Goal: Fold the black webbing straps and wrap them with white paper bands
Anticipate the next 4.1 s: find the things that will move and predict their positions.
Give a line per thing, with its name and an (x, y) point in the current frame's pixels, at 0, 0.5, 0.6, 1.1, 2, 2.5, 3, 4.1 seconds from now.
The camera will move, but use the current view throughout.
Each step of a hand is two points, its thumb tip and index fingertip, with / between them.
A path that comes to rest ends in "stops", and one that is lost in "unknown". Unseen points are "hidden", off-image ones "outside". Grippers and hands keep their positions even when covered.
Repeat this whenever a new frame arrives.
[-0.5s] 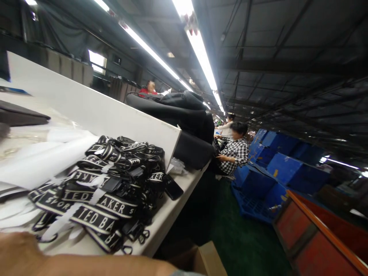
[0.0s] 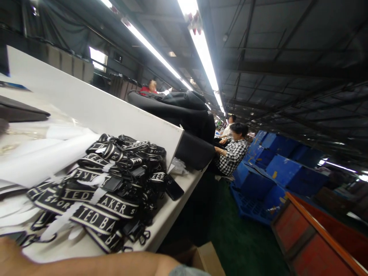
black lettered webbing strap: hidden outside outside outside (140, 128) hidden hidden hidden
white paper band: hidden outside outside outside (139, 126) hidden hidden hidden

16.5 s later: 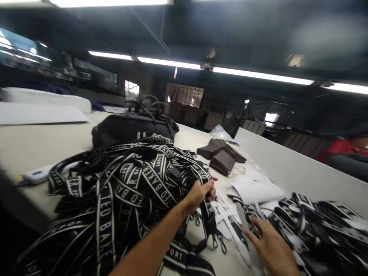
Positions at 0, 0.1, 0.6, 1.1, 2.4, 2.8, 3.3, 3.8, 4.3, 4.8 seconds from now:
black lettered webbing strap: (209, 211) (206, 208) (241, 217) (267, 224) (271, 229) (263, 222) (254, 222) (216, 221) (206, 197) (206, 200)
left hand: (216, 182)/(216, 181) (218, 183)/(217, 183) (246, 230)/(240, 235) (247, 231)/(249, 248) (252, 248)/(243, 240) (250, 249)/(246, 224) (249, 237)/(240, 242) (217, 197)/(217, 195) (206, 178)/(207, 176) (205, 180)/(204, 172)
right hand: (244, 218)/(246, 211) (240, 206)/(239, 201) (246, 200)/(238, 192) (293, 204)/(289, 201) (302, 205)/(297, 202) (281, 203)/(269, 197) (270, 203)/(262, 191) (214, 222)/(209, 204) (212, 218)/(211, 207) (209, 216)/(209, 223)

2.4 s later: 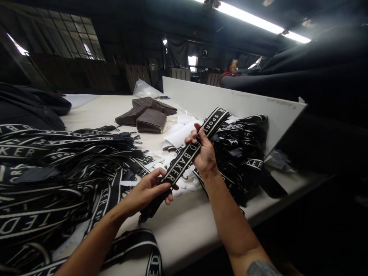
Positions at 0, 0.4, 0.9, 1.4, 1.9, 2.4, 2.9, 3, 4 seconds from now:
black lettered webbing strap: (184, 159) (176, 159) (169, 165) (135, 189) (113, 175) (120, 176) (121, 176) (117, 178) (96, 193)
left hand: (173, 185)/(168, 182) (172, 186)/(172, 167) (170, 178)/(167, 185) (134, 164)/(135, 161) (105, 153)/(109, 149) (106, 156)/(102, 147) (105, 158)/(102, 151) (101, 157)/(99, 150) (74, 161)/(82, 154)
right hand: (201, 127)/(197, 126) (180, 135)/(172, 135) (172, 141)/(167, 133) (129, 194)/(109, 184) (127, 191)/(123, 181) (128, 189)/(136, 192) (128, 185)/(136, 186) (126, 187)/(135, 183) (101, 213)/(103, 193)

